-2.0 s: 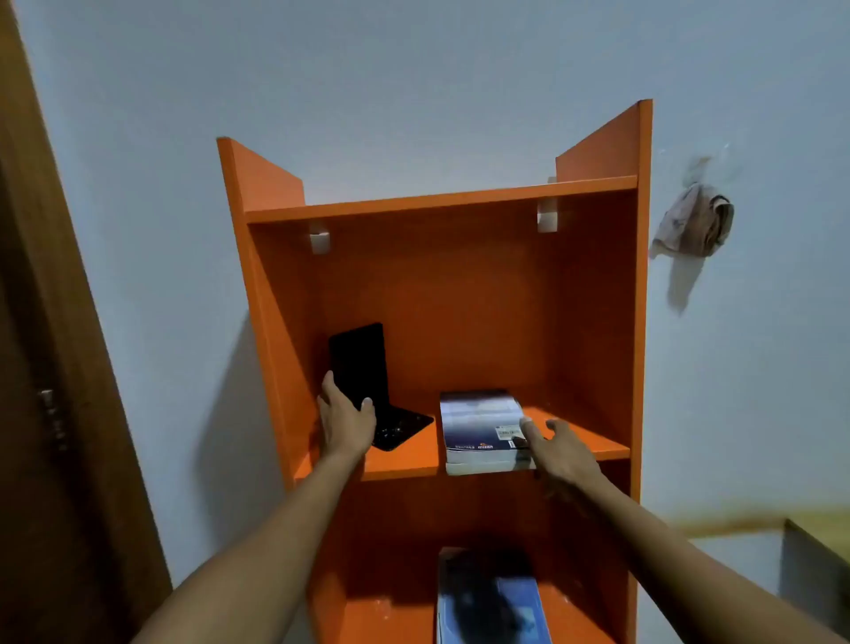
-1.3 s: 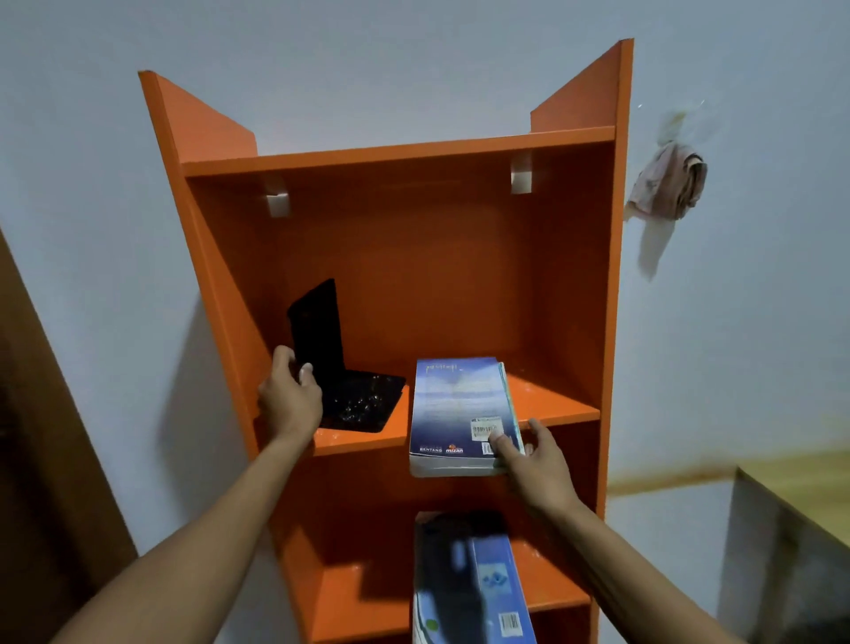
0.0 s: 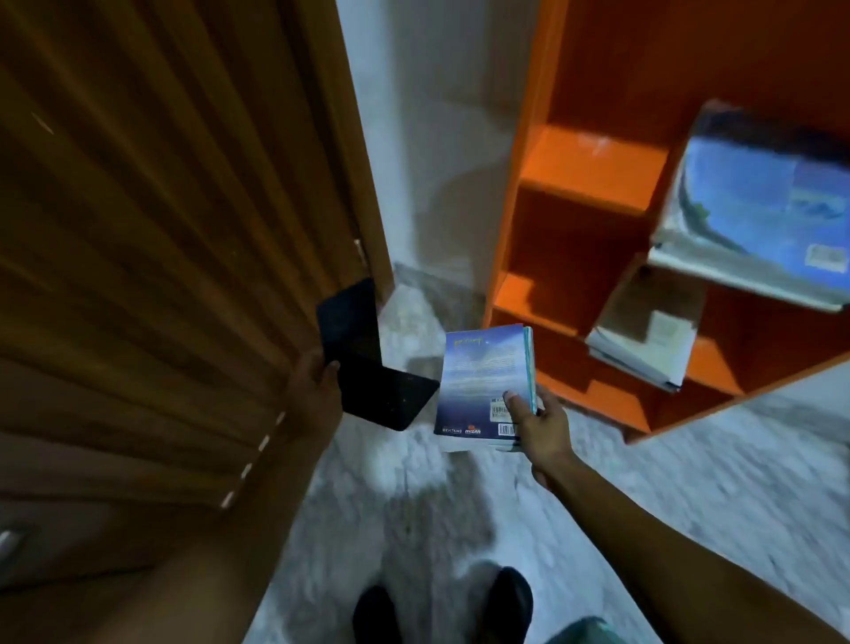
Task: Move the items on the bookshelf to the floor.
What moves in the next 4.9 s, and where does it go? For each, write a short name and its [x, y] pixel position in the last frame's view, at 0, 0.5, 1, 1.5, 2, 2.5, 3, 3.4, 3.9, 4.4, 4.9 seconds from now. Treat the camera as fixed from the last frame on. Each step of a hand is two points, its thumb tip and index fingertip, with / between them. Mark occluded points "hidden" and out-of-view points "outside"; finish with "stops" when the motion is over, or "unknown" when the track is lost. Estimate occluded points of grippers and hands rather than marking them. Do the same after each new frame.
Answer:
black metal bookend: [368, 364] [416, 438] [421, 440] [420, 449] stops
stack of books with purple-blue cover: [485, 385] [476, 462] [470, 477] [471, 513] [471, 513] [471, 513] [471, 513] [471, 513] [471, 513] [471, 513] hidden
stack of books with light blue cover: [764, 206] [764, 206] [764, 206] [764, 206] [764, 206] [754, 216] [730, 291] [685, 351] [567, 411] [516, 436] [482, 472]
stack of books with beige cover: [648, 327] [648, 327] [648, 327] [648, 327] [648, 327] [645, 341] [613, 376] [579, 391] [481, 468] [467, 497] [456, 523]
left hand: [333, 361]/[335, 360] [400, 435]/[400, 431] [406, 436]/[405, 434] [389, 424]/[394, 401] [549, 329]/[543, 304] [627, 341]/[582, 314] [590, 372]/[575, 348] [550, 367]/[542, 350] [453, 414]/[457, 397] [453, 473]/[451, 456] [431, 462]/[433, 460]
right hand: [508, 395]/[516, 385] [493, 466]/[499, 464] [487, 495]/[484, 496] [512, 454]/[526, 443] [652, 366]/[666, 348] [805, 274]/outside [747, 318]/[747, 324] [708, 375]/[714, 359] [591, 427]/[595, 409] [536, 454]/[537, 443] [495, 495]/[500, 486]

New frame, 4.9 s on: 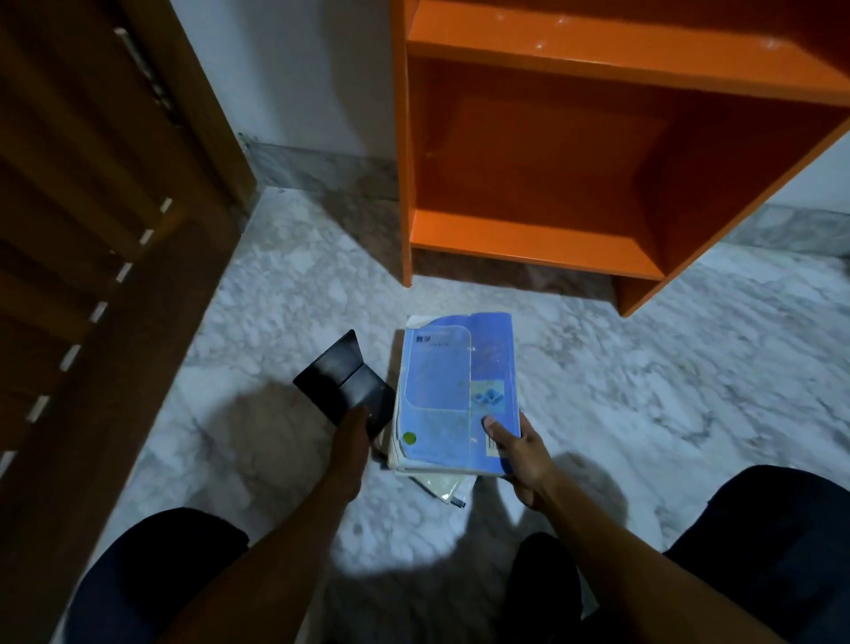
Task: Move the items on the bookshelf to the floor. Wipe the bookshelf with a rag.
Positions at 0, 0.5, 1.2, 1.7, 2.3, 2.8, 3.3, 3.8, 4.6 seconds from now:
stack of books with light blue cover: [456, 393] [456, 414] hidden hidden hidden hidden hidden hidden hidden
stack of books with beige cover: [438, 486] [390, 443] [390, 443] hidden hidden hidden hidden hidden hidden
left hand: [368, 410]/[372, 408] [403, 359]/[397, 346] unknown
right hand: [485, 425]/[486, 411] [487, 420]/[521, 400] unknown

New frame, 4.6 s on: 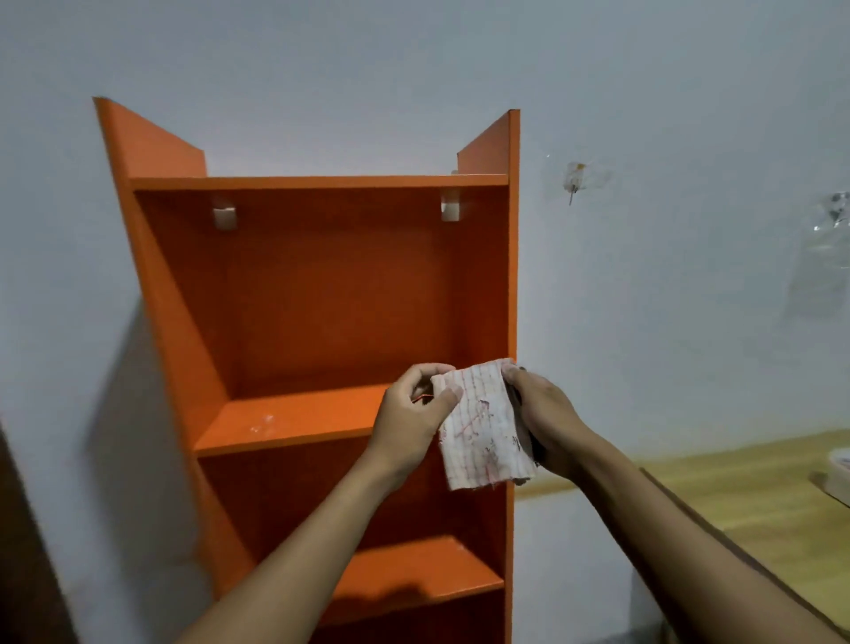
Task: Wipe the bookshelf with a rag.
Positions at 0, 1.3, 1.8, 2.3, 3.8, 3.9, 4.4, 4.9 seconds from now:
pale checked rag: [481, 425] [386, 402] [366, 368] [387, 383] [237, 443] [237, 463] [249, 394] [206, 442]
left hand: [457, 388]/[456, 377] [297, 430]/[287, 408] [274, 438]/[263, 417] [276, 439]/[263, 418] [212, 473]/[182, 432] [206, 476]/[180, 433] [196, 490]/[176, 433] [188, 524]/[182, 460]
right hand: [509, 366]/[482, 388] [372, 410]/[383, 399] [380, 384]/[361, 367] [380, 380]/[398, 381] [247, 451]/[231, 439] [258, 453]/[227, 449] [256, 393]/[254, 394] [230, 445]/[207, 435]

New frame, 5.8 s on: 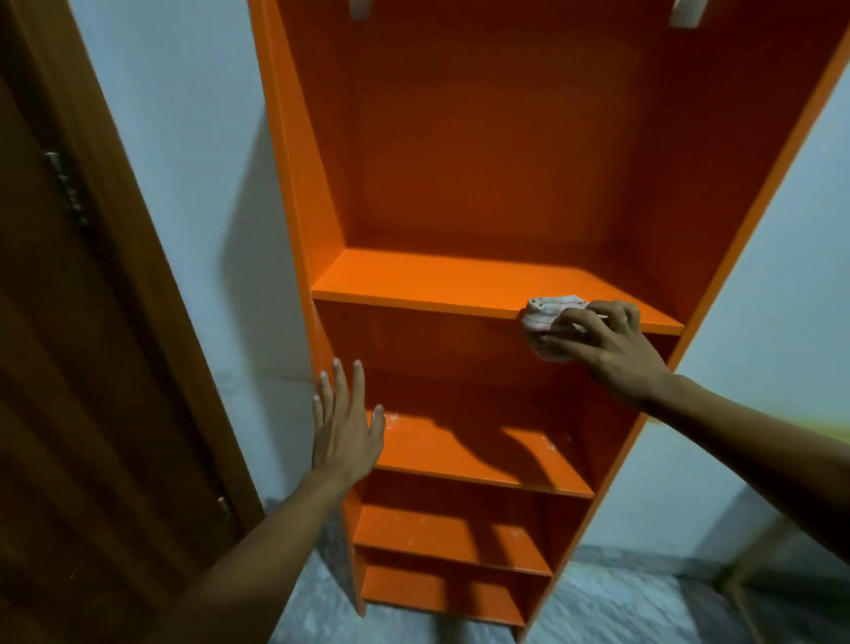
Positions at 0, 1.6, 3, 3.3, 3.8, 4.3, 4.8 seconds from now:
pale checked rag: [552, 323] [490, 447] [465, 401] [413, 430] [394, 422] [364, 404] [351, 472]
left hand: [378, 404]/[350, 361] [422, 462]/[398, 442] [385, 467]/[371, 453] [359, 486]/[361, 465] [348, 473]/[323, 442] [345, 470]/[324, 434] [338, 475]/[327, 441]
right hand: [586, 341]/[549, 324] [504, 451]/[487, 438] [470, 416]/[452, 386] [418, 443]/[414, 426] [401, 423]/[393, 416] [364, 409]/[361, 402] [364, 479]/[344, 478]

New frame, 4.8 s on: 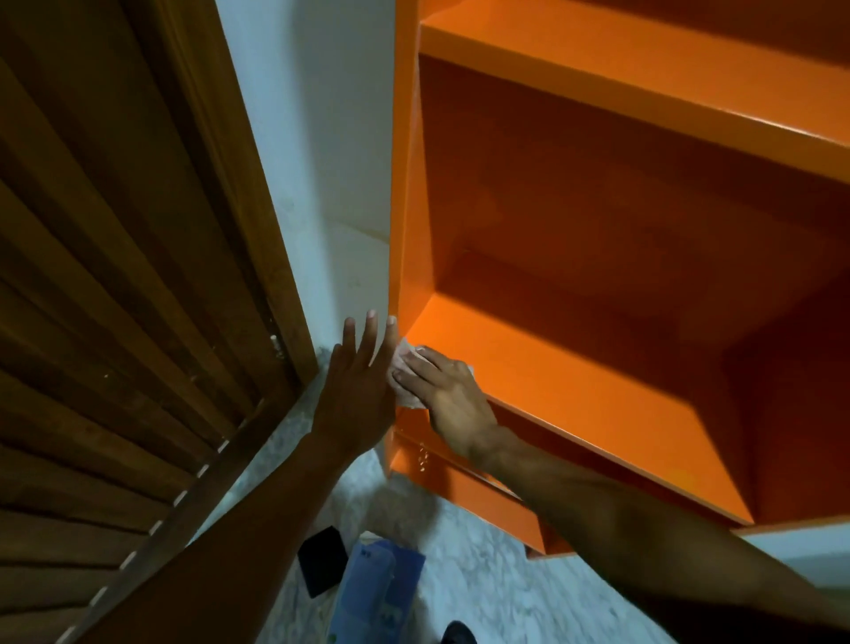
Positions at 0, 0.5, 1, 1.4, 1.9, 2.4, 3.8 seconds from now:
pale checked rag: [410, 373] [496, 420] [644, 510] [622, 524] [576, 476] [481, 488] [575, 447]
left hand: [393, 376]/[388, 325] [404, 396]/[398, 344] [470, 495]/[483, 438] [509, 503]/[513, 454] [503, 474]/[499, 440] [461, 453]/[457, 424] [459, 462]/[449, 429]
right hand: [426, 390]/[401, 376] [510, 436]/[505, 431] [662, 528]/[642, 508] [660, 558]/[624, 521] [582, 489]/[583, 472] [499, 502]/[479, 478] [560, 453]/[563, 451]

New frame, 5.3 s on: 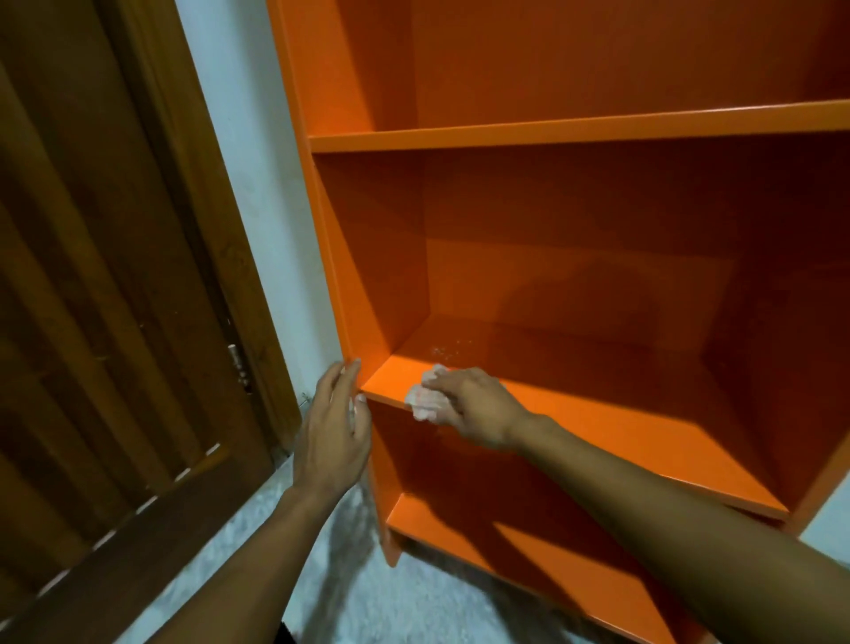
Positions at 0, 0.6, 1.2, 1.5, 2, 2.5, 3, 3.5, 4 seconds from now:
pale checked rag: [430, 397] [465, 331] [400, 347] [378, 380] [413, 408] [566, 451] [683, 549] [615, 566] [520, 586]
left hand: [362, 392]/[354, 356] [376, 370]/[347, 327] [365, 367]/[344, 324] [362, 356]/[344, 319] [369, 356]/[346, 322] [443, 456]/[418, 418] [526, 559]/[497, 515] [509, 580]/[487, 548] [472, 562]/[450, 546]
right hand: [429, 412]/[423, 399] [467, 339]/[467, 327] [395, 344]/[398, 334] [374, 394]/[371, 370] [424, 444]/[406, 429] [601, 497]/[563, 475] [718, 583]/[675, 555] [634, 586]/[623, 557] [542, 620]/[513, 587]

